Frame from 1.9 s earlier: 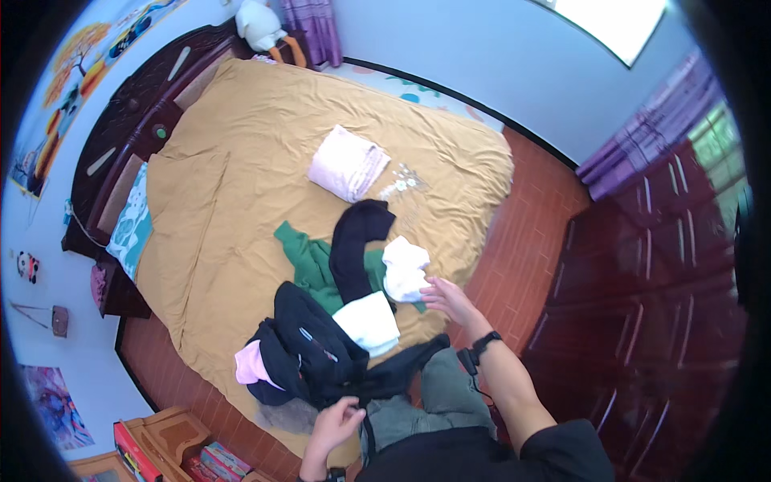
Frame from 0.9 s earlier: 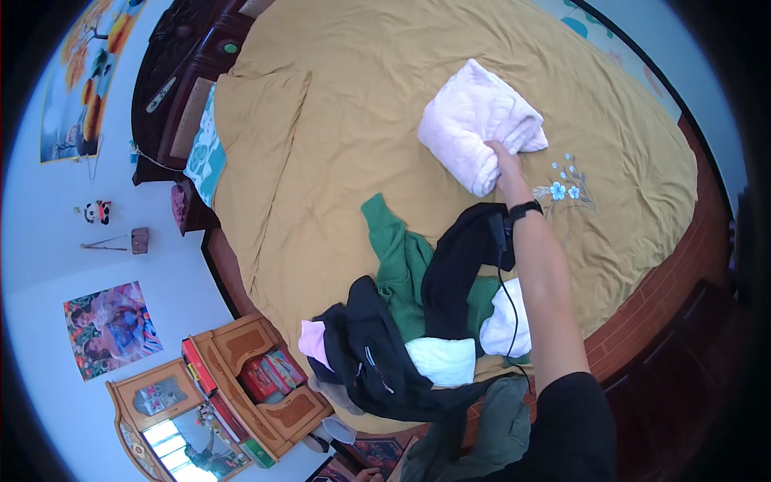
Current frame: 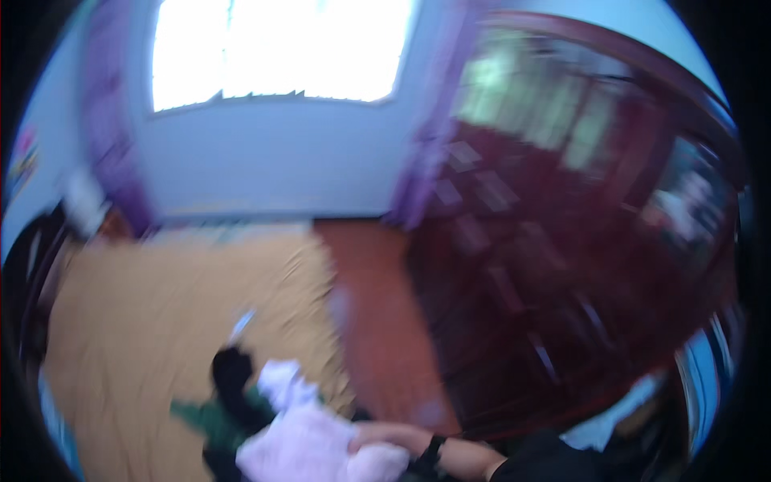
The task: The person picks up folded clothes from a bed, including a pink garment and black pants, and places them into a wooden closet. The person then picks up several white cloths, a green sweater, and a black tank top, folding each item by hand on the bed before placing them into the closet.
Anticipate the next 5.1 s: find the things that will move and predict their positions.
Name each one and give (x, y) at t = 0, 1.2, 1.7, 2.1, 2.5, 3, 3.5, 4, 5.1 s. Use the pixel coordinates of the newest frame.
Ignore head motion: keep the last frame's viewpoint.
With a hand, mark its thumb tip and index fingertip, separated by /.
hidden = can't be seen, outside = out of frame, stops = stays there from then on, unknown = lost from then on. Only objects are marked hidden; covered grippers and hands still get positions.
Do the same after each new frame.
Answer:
folded pink fleece garment: (316, 448) (661, 447) hidden hidden hidden hidden hidden hidden hidden
right hand: (354, 444)/(334, 443) (648, 477)/(645, 469) unknown

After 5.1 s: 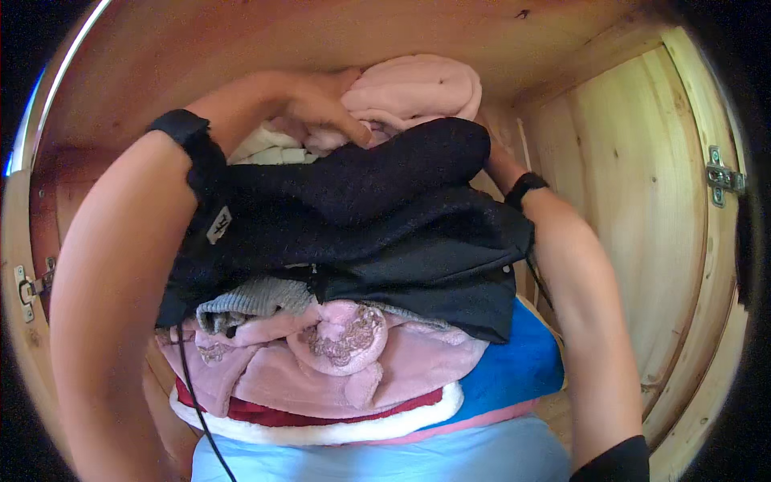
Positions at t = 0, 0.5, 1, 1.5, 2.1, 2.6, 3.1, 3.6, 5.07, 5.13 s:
left hand: (370, 142)/(362, 99) (244, 133)/(238, 134) unknown
right hand: (423, 135)/(421, 106) (485, 125)/(471, 97) (511, 53)/(513, 29) unknown

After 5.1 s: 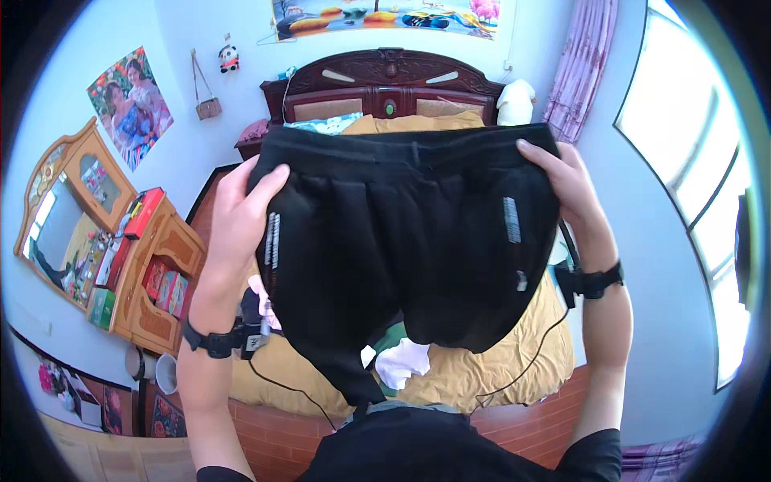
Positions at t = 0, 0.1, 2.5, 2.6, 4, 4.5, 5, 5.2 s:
black sweatpants: (404, 241) (403, 233) (299, 330) (303, 332) (154, 394) (125, 403) (136, 425) (126, 419)
left hand: (283, 166)/(291, 155) (304, 150)/(311, 143) (173, 258)/(172, 255) (192, 271)/(192, 266) (192, 433)/(202, 419) (162, 468)/(166, 460) (154, 481)/(157, 478) (154, 473)/(155, 473)
right hand: (530, 146)/(521, 145) (512, 138)/(502, 142) (445, 293)/(436, 289) (425, 298)/(419, 290) (160, 353)/(153, 322) (106, 325)/(105, 326) (136, 368)/(136, 370) (121, 369)/(120, 369)

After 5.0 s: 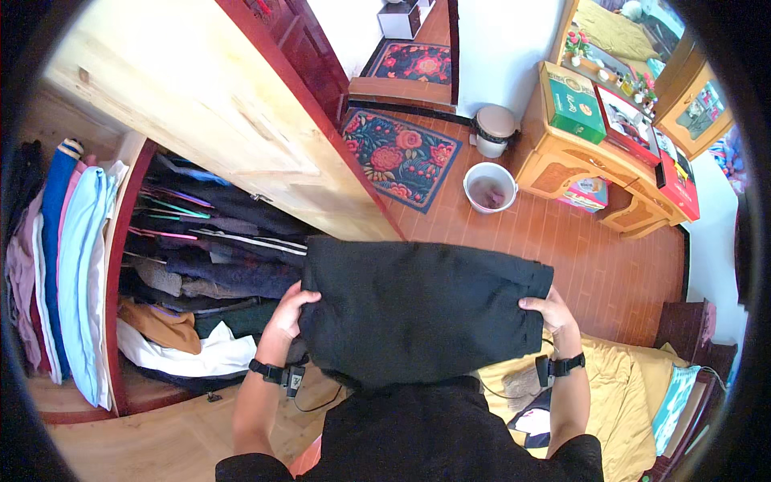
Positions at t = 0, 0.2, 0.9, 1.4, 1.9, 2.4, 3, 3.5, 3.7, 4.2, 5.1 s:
black sweatpants: (422, 311) (429, 286) (369, 341) (359, 371) (333, 337) (332, 334) (240, 277) (60, 103) (76, 94) (127, 140) (127, 141)
left hand: (320, 296)/(330, 280) (337, 289)/(337, 263) (257, 309)/(266, 300) (270, 360)/(258, 342) (288, 335)/(308, 323) (304, 354)/(332, 332) (139, 265)/(154, 216) unknown
right hand: (521, 302)/(516, 276) (523, 276)/(520, 249) (544, 305)/(541, 297) (536, 400)/(514, 388) (487, 403)/(469, 361) (470, 402)/(448, 343) (407, 310)/(400, 232) unknown

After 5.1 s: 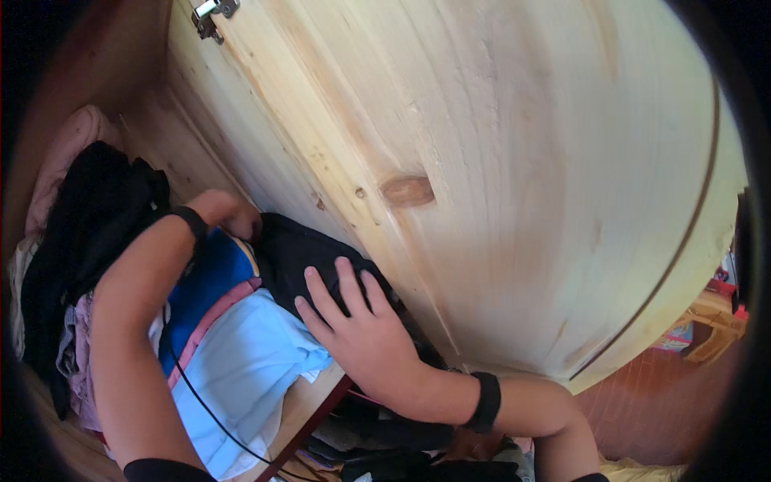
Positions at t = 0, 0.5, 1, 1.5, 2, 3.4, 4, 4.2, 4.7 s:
black sweatpants: (316, 265) (322, 264) (310, 260) (297, 262) hidden hidden hidden hidden hidden
left hand: (246, 245)/(251, 235) (265, 278)/(306, 227) (266, 289)/(308, 239) (252, 239)/(249, 231) (379, 203)/(380, 191) (550, 441)/(555, 427) outside outside outside
right hand: (326, 325)/(302, 291) (328, 325)/(307, 291) (320, 297)/(310, 274) (320, 306)/(308, 284) (323, 266)/(322, 248) outside unknown

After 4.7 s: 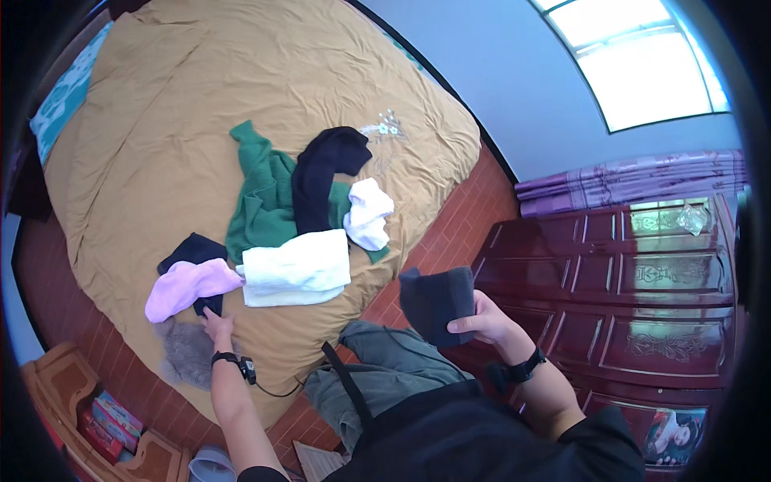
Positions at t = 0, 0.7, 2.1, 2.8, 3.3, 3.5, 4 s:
dark leg warmer: (436, 305) (418, 355) (330, 83) (263, 408) (259, 449) (251, 407) (337, 333)
dark leg warmer: (196, 255) (216, 339) (192, 263) (232, 395) (230, 388) (236, 353) (358, 198)
left hand: (226, 311)/(204, 308) (197, 363)/(191, 346) (187, 442)/(162, 411) (229, 443)/(218, 412) (247, 464)/(239, 425) (230, 424)/(204, 389) (252, 350)/(238, 306)
right hand: (451, 325)/(433, 303) (381, 309)/(372, 301) unknown

